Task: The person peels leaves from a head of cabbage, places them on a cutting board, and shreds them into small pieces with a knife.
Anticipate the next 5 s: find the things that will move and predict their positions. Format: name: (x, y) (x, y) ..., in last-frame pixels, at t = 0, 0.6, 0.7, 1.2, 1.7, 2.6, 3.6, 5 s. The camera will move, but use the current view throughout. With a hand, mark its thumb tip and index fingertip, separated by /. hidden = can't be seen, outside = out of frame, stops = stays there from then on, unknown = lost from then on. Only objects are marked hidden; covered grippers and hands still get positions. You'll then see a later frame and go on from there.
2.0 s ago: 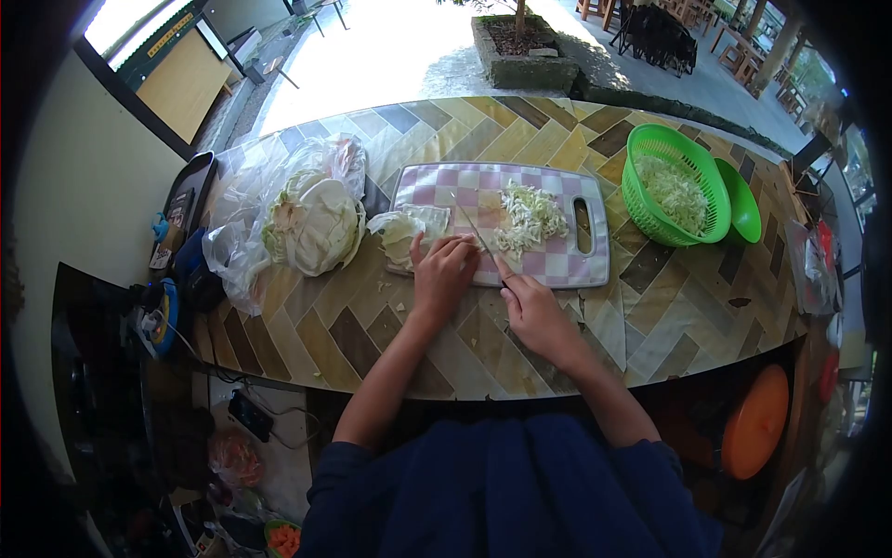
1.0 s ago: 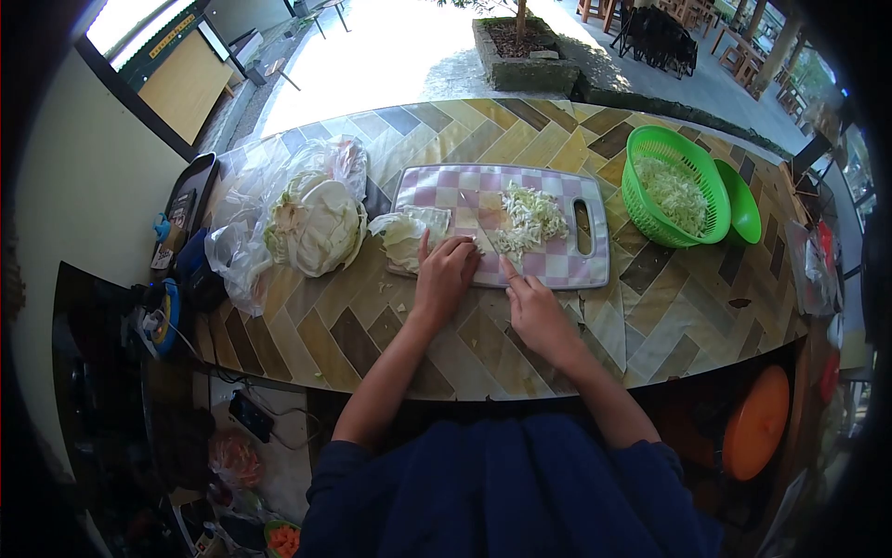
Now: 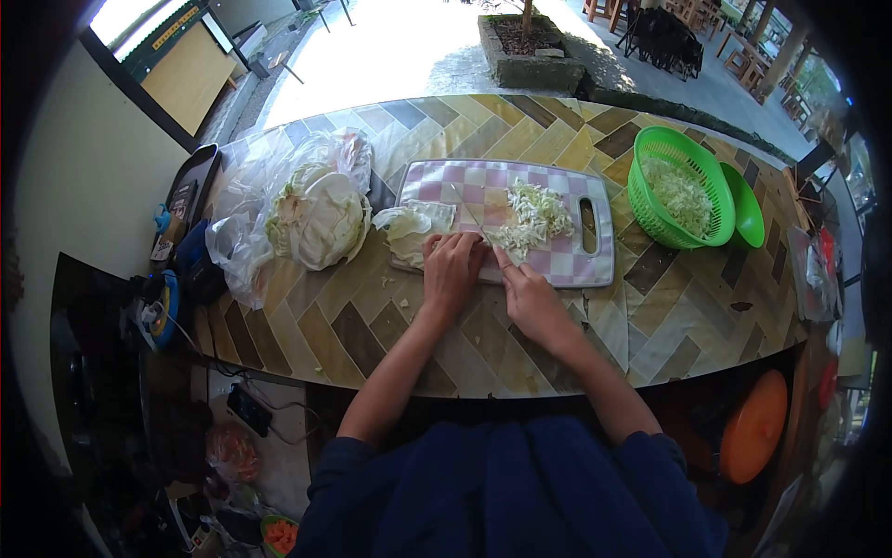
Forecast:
kitchen knife: (478, 225) (488, 245) (487, 246) (492, 234) (484, 244) (488, 241) stops
right hand: (505, 282)/(498, 245) (510, 305)/(504, 265) (508, 307)/(502, 267) (515, 290)/(509, 252) (510, 301)/(499, 261) (515, 300)/(509, 261) (515, 291)/(507, 253) (513, 298)/(510, 259)

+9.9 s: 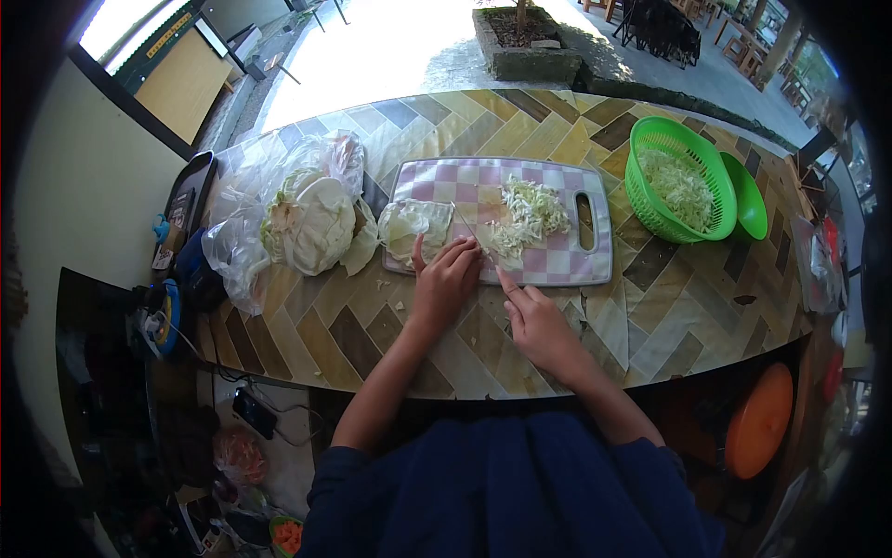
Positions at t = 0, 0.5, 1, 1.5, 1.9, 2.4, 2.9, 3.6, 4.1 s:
right hand: (507, 308)/(500, 267) (503, 286)/(496, 248) (508, 305)/(502, 266) (497, 295)/(493, 256) (511, 295)/(506, 255) (497, 305)/(494, 264) (509, 291)/(503, 253) (508, 308)/(500, 269) (509, 288)/(501, 250)

